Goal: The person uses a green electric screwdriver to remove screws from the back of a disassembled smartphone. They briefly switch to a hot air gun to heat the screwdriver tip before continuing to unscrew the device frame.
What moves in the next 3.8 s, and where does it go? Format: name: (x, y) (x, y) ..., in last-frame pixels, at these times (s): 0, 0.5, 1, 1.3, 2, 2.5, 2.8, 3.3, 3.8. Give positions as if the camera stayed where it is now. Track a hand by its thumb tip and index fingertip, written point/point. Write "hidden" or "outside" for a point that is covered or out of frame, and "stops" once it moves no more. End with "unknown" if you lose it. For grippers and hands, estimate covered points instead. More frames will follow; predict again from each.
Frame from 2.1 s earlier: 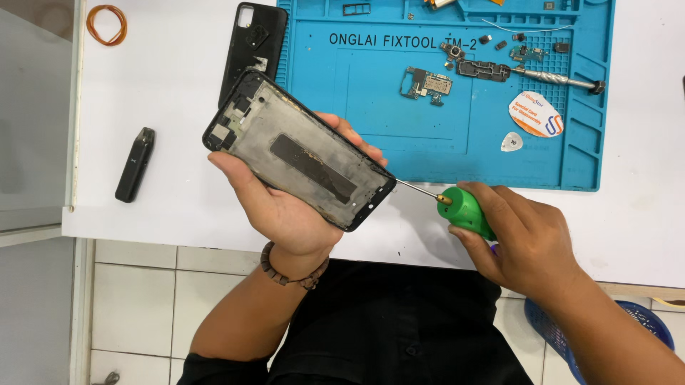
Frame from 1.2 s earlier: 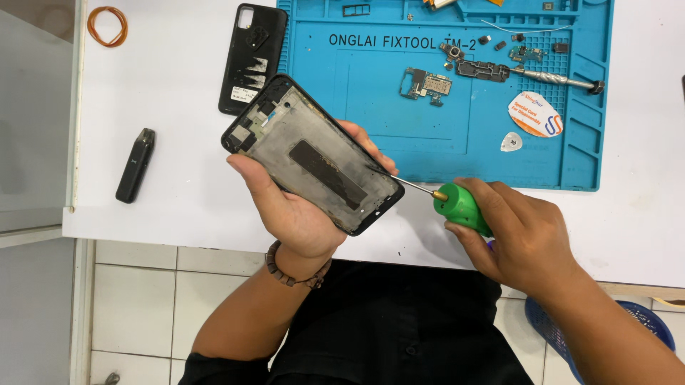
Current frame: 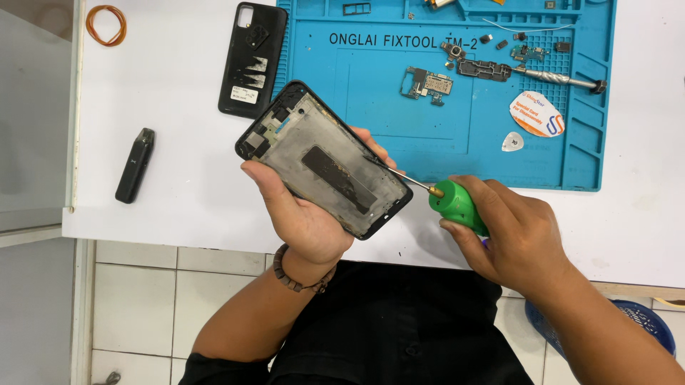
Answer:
left hand: (246, 167)/(350, 128) (245, 168)/(345, 128) (247, 159)/(352, 130) (248, 165)/(354, 133) (252, 170)/(358, 137) (254, 159)/(358, 135) (257, 176)/(357, 132) (259, 186)/(347, 131) (253, 184)/(344, 131)

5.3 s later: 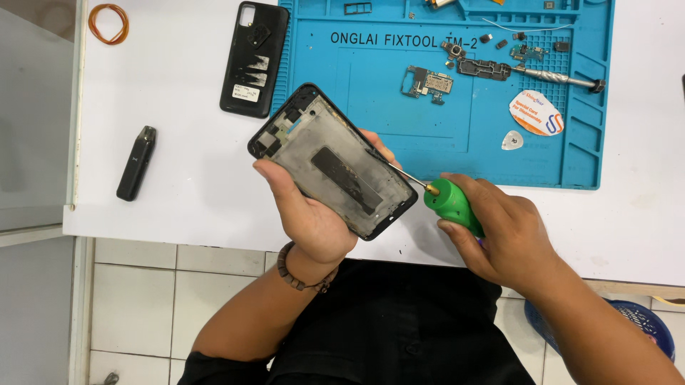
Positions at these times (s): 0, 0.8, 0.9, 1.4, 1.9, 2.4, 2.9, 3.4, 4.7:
black and silver phone frame: (333, 161) (341, 165) (338, 165) (342, 168) (343, 168) (346, 168) (350, 165) (373, 33) (398, 84)
green electric screwdriver: (449, 201) (451, 196) (449, 199) (446, 199) (447, 198) (447, 196) (448, 192) (483, 81) (458, 120)
left hand: (257, 165)/(351, 127) (272, 170)/(360, 132) (270, 175)/(358, 133) (276, 180)/(354, 130) (278, 178)/(360, 133) (280, 174)/(365, 134) (278, 149)/(374, 132) (297, 26)/(405, 4) (418, 19)/(499, 54)
right hand: (443, 222)/(448, 180) (446, 217)/(448, 175) (444, 222)/(446, 180) (441, 220)/(443, 178) (440, 217)/(444, 177) (441, 217)/(445, 176) (442, 212)/(447, 171) (474, 107)/(485, 54) (458, 143)/(455, 98)

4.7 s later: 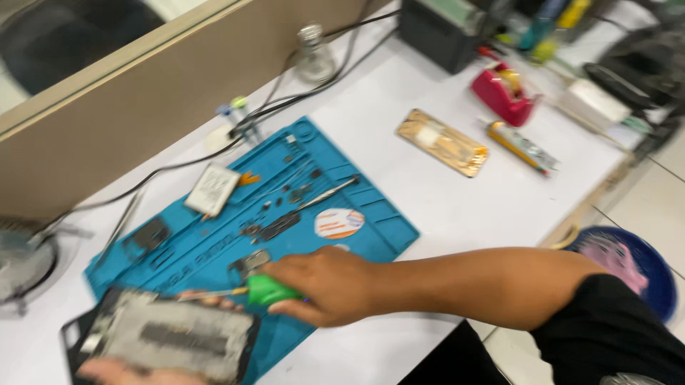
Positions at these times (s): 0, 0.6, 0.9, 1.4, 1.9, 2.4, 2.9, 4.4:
black and silver phone frame: (171, 337) (187, 319) (200, 311) (208, 309) (201, 322) (210, 322) (195, 323) (179, 326)
green electric screwdriver: (268, 290) (273, 276) (267, 279) (268, 279) (266, 280) (267, 273) (272, 256) (278, 231)
left hand: (152, 287)/(242, 244) (113, 351)/(181, 276) (128, 352)/(163, 302) (149, 341)/(202, 280) (133, 351)/(205, 275) (149, 351)/(219, 279) (118, 336)/(204, 271) (117, 298)/(220, 305)
right hand: (277, 309)/(257, 274) (282, 297)/(263, 266) (276, 297)/(252, 265) (276, 294)/(254, 264) (273, 295)/(249, 266) (276, 289)/(253, 259) (283, 273)/(264, 243) (290, 247)/(269, 217)

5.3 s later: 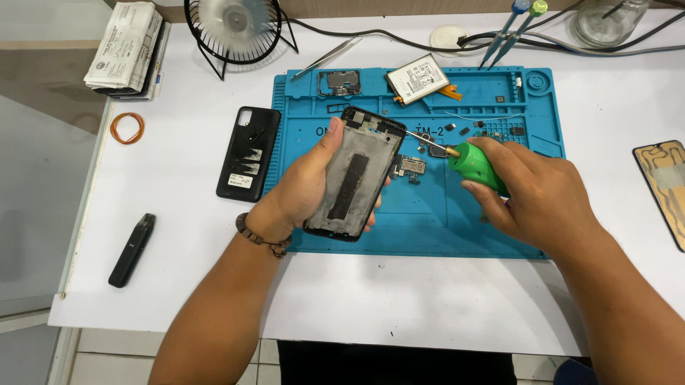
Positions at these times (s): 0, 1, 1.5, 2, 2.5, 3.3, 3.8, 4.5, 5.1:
black and silver phone frame: (354, 173) (358, 177) (363, 183) (365, 180) (370, 186) (362, 186) (357, 187) (364, 192) (364, 190)
left hand: (333, 118)/(387, 183) (335, 121)/(393, 187) (349, 128)/(399, 189) (345, 128)/(399, 187) (356, 132)/(404, 196) (353, 131)/(397, 189) (353, 132)/(389, 200) (357, 136)/(397, 198) (353, 134)/(400, 191)

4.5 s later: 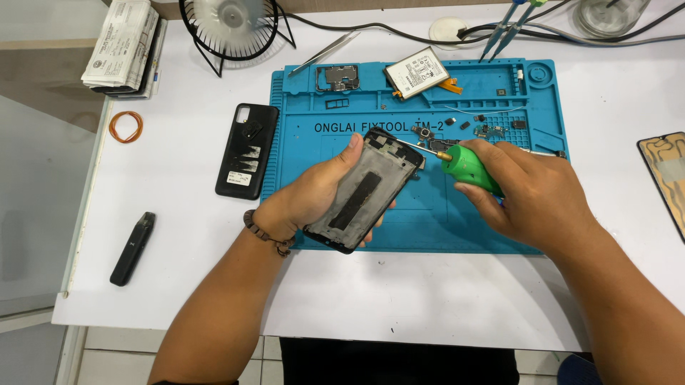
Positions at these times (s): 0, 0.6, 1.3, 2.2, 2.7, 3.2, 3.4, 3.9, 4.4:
left hand: (356, 133)/(397, 196) (351, 131)/(400, 189) (351, 131)/(398, 193) (351, 132)/(399, 193) (352, 131)/(403, 189) (349, 127)/(398, 180) (353, 129)/(400, 186) (351, 129)/(401, 189) (361, 135)/(389, 204)

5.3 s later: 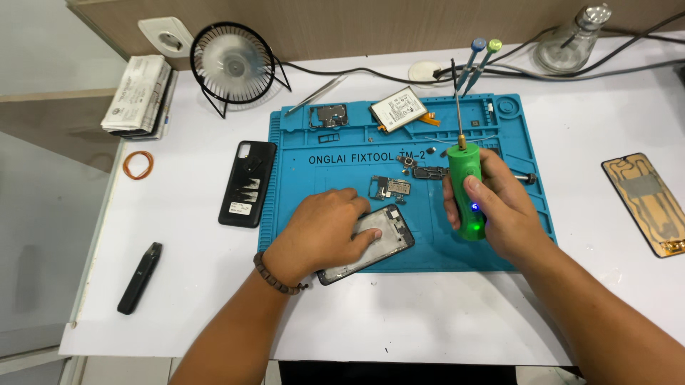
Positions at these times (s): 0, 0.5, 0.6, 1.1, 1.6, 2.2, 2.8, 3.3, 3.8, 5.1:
green electric screwdriver: (464, 171) (450, 179) (451, 179) (450, 182) (414, 214) (446, 255) (455, 258) (459, 263) (460, 276) outside
right hand: (472, 182)/(449, 162) (454, 188)/(436, 168) (454, 190)/(436, 170) (456, 194)/(436, 171) (421, 236)/(425, 215) (465, 196)/(463, 196) (481, 186)/(485, 194) (487, 186)/(490, 192) (499, 195)/(494, 206) outside

